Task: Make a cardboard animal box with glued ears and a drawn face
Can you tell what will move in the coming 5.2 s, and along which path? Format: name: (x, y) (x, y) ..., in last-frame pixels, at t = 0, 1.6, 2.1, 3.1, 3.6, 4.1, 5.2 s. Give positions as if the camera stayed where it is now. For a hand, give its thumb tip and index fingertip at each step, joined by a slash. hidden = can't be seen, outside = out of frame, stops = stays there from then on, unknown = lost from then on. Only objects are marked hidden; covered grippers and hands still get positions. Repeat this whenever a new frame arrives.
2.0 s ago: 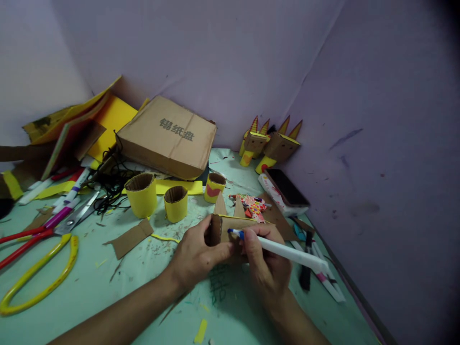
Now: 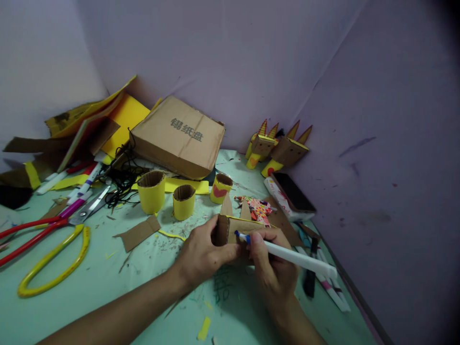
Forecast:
white marker with blue band: (289, 255) (277, 255) (316, 268) (297, 262) (298, 262) (298, 263) (296, 260)
right hand: (254, 236)/(249, 244) (259, 230)/(263, 220) (279, 242)/(270, 237) (264, 241)/(261, 247) stops

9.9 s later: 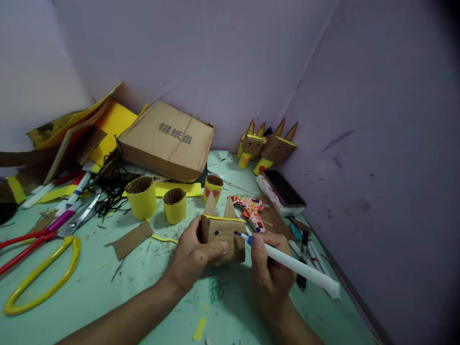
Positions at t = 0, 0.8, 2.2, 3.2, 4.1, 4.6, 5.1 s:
cardboard animal head box with ears and yellow top: (224, 239) (224, 237) (224, 233) (229, 232) (188, 200) (214, 223) (205, 241)
white marker with blue band: (290, 262) (299, 266) (262, 267) (273, 270) (226, 284) (237, 324) (279, 306)
white cap of the blue marker: hidden hidden hidden hidden (179, 268) (212, 305) (242, 280)
left hand: (229, 242)/(220, 220) (229, 244)/(220, 217) (226, 235)/(223, 213) (223, 237)/(221, 213) (178, 214)/(184, 187) (207, 239)/(199, 204) (208, 291)/(212, 258)
right hand: (258, 239)/(254, 244) (262, 241)/(255, 247) (230, 257)/(249, 224) (239, 247)/(253, 229) (212, 266)/(205, 251) (225, 316)/(218, 304) (247, 287)/(256, 280)

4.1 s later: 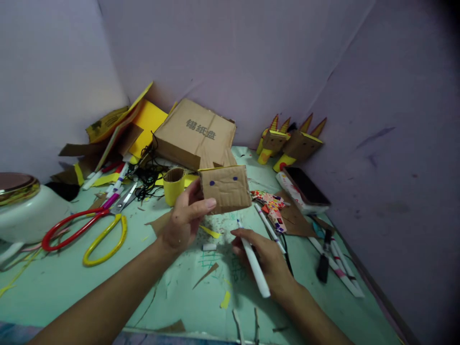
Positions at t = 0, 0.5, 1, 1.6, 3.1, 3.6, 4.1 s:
cardboard animal head box with ears and yellow top: (225, 188) (241, 211) (232, 227) stops
white marker with blue band: (254, 264) (267, 295) (309, 284) (349, 269) (311, 286) (128, 182) (148, 192)
white cap of the blue marker: (209, 247) (241, 279) (267, 261) (254, 253) (253, 279) (88, 208) hidden
left hand: (216, 199)/(217, 177) (236, 224)/(226, 195) (238, 268)/(241, 240) (259, 240)/(255, 247) (264, 281)/(255, 290) (99, 209)/(89, 211) (173, 219)/(168, 204)
right hand: (238, 249)/(232, 236) (251, 291)/(246, 280) (274, 268)/(283, 263) (309, 258)/(281, 255) (283, 263)/(272, 286) unknown

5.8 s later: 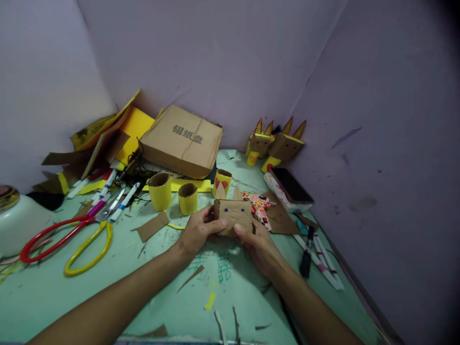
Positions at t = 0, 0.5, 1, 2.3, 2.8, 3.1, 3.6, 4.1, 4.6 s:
cardboard animal head box with ears and yellow top: (233, 216) (235, 216) (228, 217) hidden (221, 221) (218, 219) (217, 220) (223, 221) (225, 218)
left hand: (228, 220)/(228, 208) (235, 232)/(233, 206) (229, 226)/(222, 207) unknown
right hand: (236, 224)/(230, 211) (233, 231)/(236, 209) (238, 231)/(235, 203) (314, 244)/(312, 246) (306, 246)/(305, 253) (306, 244)/(305, 249) (292, 274)/(285, 274) (296, 275)/(287, 278) (262, 237)/(260, 236)

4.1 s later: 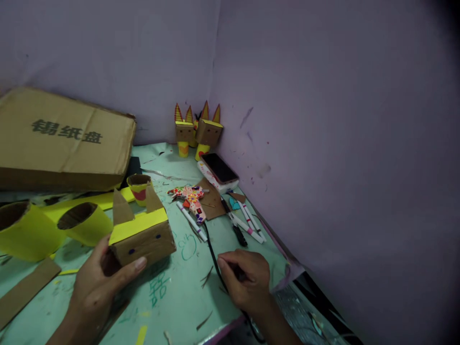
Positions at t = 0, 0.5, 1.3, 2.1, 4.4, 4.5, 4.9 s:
cardboard animal head box with ears and yellow top: (142, 239) (142, 235) (147, 245) stops
white marker with pink band: (191, 220) (186, 219) (180, 220) (128, 275) (198, 188) (193, 194) (182, 208)
white cap of the pink marker: (181, 206) (180, 209) (162, 201) (91, 266) hidden hidden hidden
left hand: (150, 253)/(133, 234) (142, 245)/(130, 225) (86, 279)/(37, 246) (80, 261)/(101, 262) unknown
right hand: (222, 260)/(217, 265) (196, 232)/(196, 232) (192, 242)/(200, 242) unknown

